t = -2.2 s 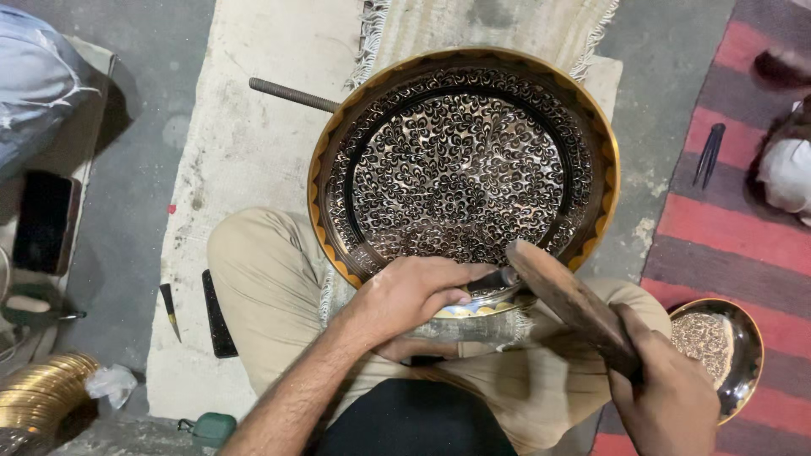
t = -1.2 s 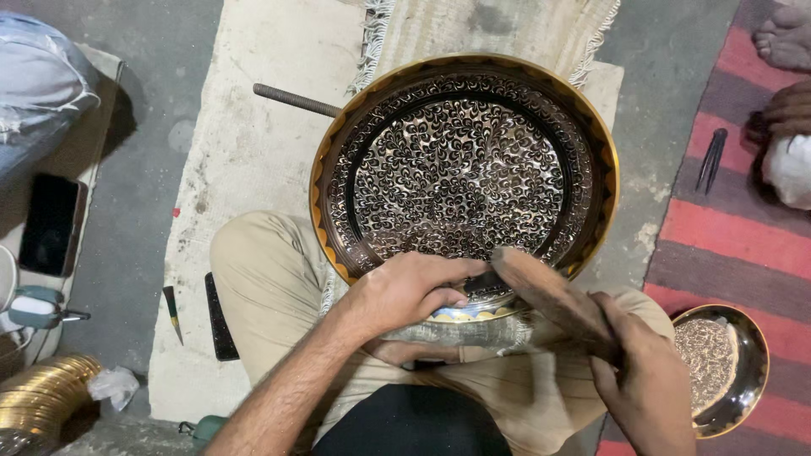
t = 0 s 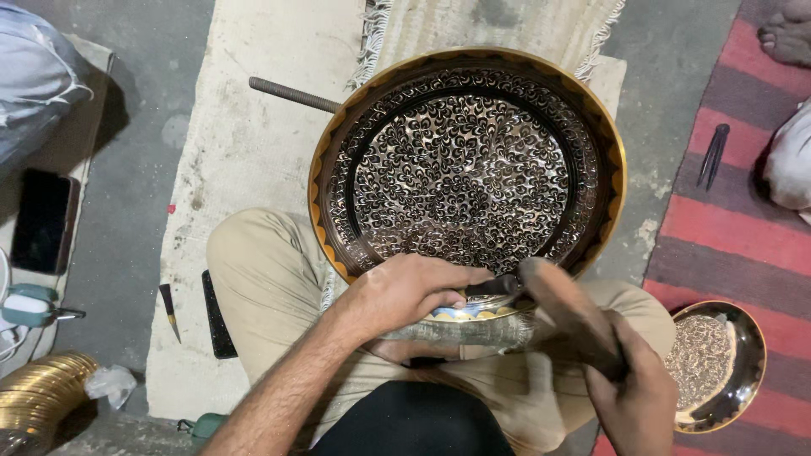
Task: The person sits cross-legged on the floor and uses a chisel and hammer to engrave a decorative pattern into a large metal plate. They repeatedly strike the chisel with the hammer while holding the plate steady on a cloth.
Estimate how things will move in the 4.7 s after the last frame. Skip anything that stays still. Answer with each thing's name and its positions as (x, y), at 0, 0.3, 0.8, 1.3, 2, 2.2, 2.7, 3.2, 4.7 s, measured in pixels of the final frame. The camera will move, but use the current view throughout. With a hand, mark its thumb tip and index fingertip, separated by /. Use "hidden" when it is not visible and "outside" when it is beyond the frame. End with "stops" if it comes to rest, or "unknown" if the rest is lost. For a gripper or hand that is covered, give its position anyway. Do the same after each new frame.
wooden mallet stick: (574, 319) (663, 330) (611, 327) (669, 300) (553, 306) (557, 309) (649, 329) (588, 318) (371, 313)
dark metal chisel: (495, 286) (495, 287) (472, 262) (484, 277) (481, 281) (483, 282) (487, 283) (486, 285) (315, 216)
left hand: (466, 306)/(492, 274) (466, 303)/(489, 273) (456, 295)/(467, 252) (460, 301)/(480, 264) (461, 300)/(480, 268) (460, 301)/(485, 269) (462, 301)/(484, 272) (462, 302)/(485, 273) (325, 251)/(329, 207)
right hand: (582, 364)/(610, 319) (595, 343)/(635, 316) (576, 378)/(628, 336) (573, 340)/(621, 306) (571, 357)/(590, 312) (568, 364)/(590, 313) (566, 353)/(603, 322) (566, 368)/(594, 323) (389, 378)/(396, 305)

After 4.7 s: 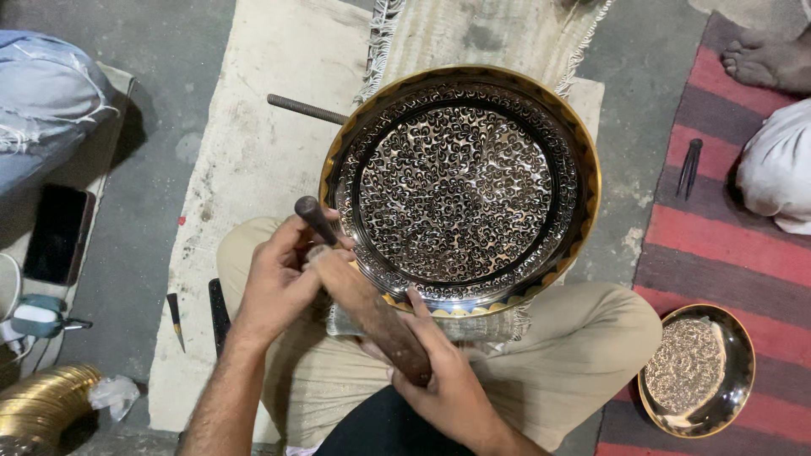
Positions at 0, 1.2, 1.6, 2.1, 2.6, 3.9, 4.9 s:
wooden mallet stick: (373, 317) (568, 271) (570, 283) (544, 299) (524, 306) (589, 329) (594, 342)
dark metal chisel: (319, 224) (464, 269) (466, 271) (468, 275) (466, 279) (470, 285) (466, 288)
left hand: (329, 257)/(333, 216) (450, 292)/(465, 259) (446, 295)/(463, 261) (446, 295)/(465, 266) (446, 295)/(468, 267) (441, 297)/(467, 274) (434, 299)/(463, 279)
right hand: (391, 380)/(397, 308) (546, 341)/(570, 293) (535, 342)/(558, 299) (544, 351)/(566, 309) (533, 346)/(561, 311) (526, 359)/(554, 335) (532, 359)/(562, 336)

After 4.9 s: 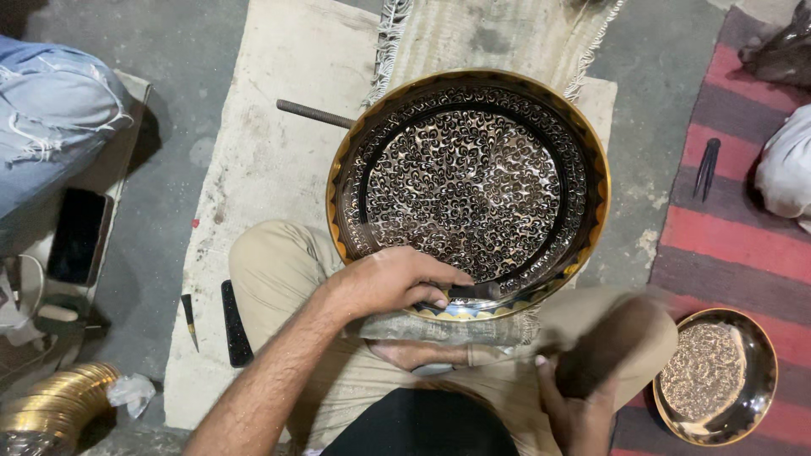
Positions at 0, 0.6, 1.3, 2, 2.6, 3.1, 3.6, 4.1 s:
wooden mallet stick: (607, 346) (630, 227) (670, 253) (537, 286) (552, 295) (538, 306) (581, 313) (612, 325)
dark metal chisel: (475, 291) (454, 253) (473, 269) (472, 275) (478, 277) (477, 281) stops
left hand: (443, 302)/(472, 281) (445, 284)/(448, 250) (460, 295)/(474, 259) (459, 296)/(472, 263) (458, 300)/(477, 267) (457, 300)/(478, 270) stops
right hand: (543, 363)/(574, 340) (559, 276)/(600, 250) (557, 319)/(581, 311) (560, 331)/(576, 297) (556, 342)/(575, 313) (552, 348)/(572, 322) (551, 350)/(577, 325) (547, 352)/(568, 336)

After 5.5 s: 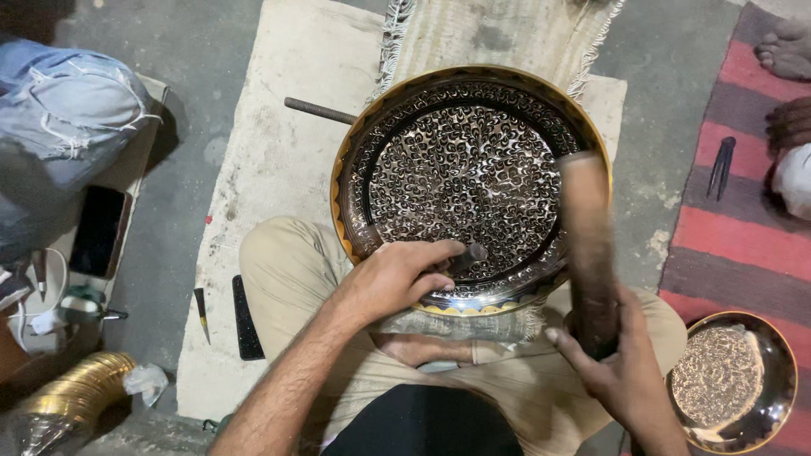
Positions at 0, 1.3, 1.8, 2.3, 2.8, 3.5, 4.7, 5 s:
wooden mallet stick: (589, 256) (661, 212) (575, 244) (579, 246) (557, 216) (592, 246) (562, 274) (592, 267)
dark metal chisel: (465, 260) (465, 261) (465, 260) (466, 262) (428, 231) (489, 266) stops
left hand: (452, 287)/(461, 248) (453, 285)/(464, 246) (452, 284)/(463, 246) (451, 281)/(465, 246) (436, 261)/(434, 228) (480, 296)/(488, 254) stops
right hand: (555, 335)/(593, 287) (560, 300)/(608, 234) (561, 314)/(587, 249) (561, 322)/(578, 262) (545, 284)/(583, 229) (590, 311)/(624, 272) (600, 321)/(618, 268) (591, 315)/(613, 262)

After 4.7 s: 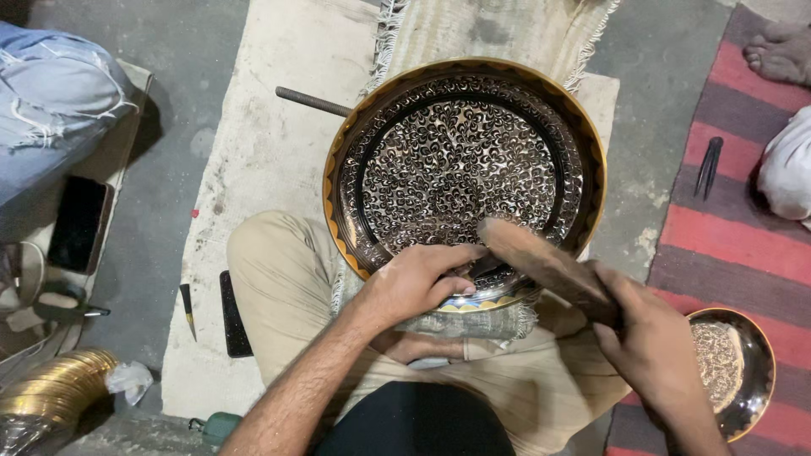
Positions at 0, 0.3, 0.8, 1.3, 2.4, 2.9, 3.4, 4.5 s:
wooden mallet stick: (553, 271) (583, 264) (639, 256) (657, 263) (550, 268) (554, 285) (554, 290) (555, 297)
right hand: (589, 318)/(608, 266) (581, 312)/(603, 260) (593, 314)/(625, 263) (590, 313)/(621, 272) (588, 317)/(610, 256) (587, 339)/(614, 279) (579, 343)/(614, 290) (583, 351)/(611, 301)

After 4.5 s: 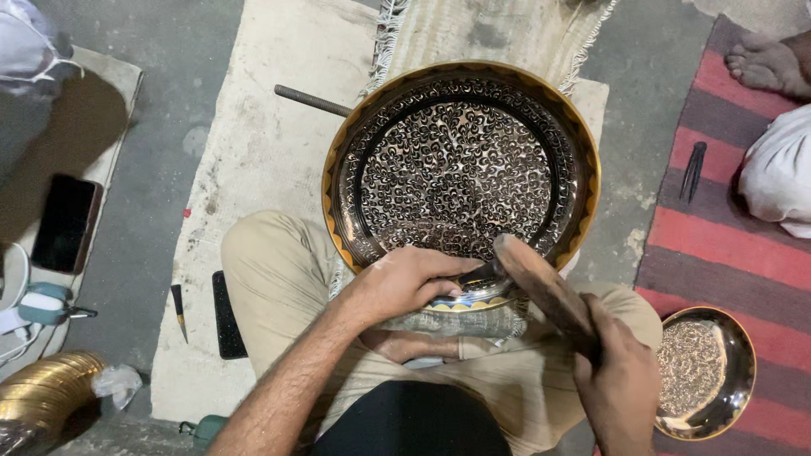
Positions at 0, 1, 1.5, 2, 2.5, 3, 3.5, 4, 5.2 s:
wooden mallet stick: (547, 296) (585, 275) (553, 292) (533, 297) (606, 310) (534, 303) (557, 294) (624, 223) (562, 259)
dark metal chisel: (479, 275) (474, 265) (475, 268) (473, 274) (477, 274) (473, 276) (464, 265) (459, 249) (474, 260)
left hand: (463, 291)/(483, 260) (454, 290)/(470, 254) (455, 289)/(474, 259) (452, 292)/(474, 263) (453, 292)/(475, 266) (450, 293)/(475, 266) (445, 283)/(462, 255) (451, 283)/(455, 245) (457, 284)/(473, 247)
right hand: (574, 350)/(602, 300) (554, 335)/(575, 287) (554, 342)/(575, 301) (545, 344)/(574, 303) (548, 349)/(576, 307) (550, 342)/(579, 307) (547, 343)/(575, 304) (554, 283)/(593, 255) (561, 318)/(581, 275)

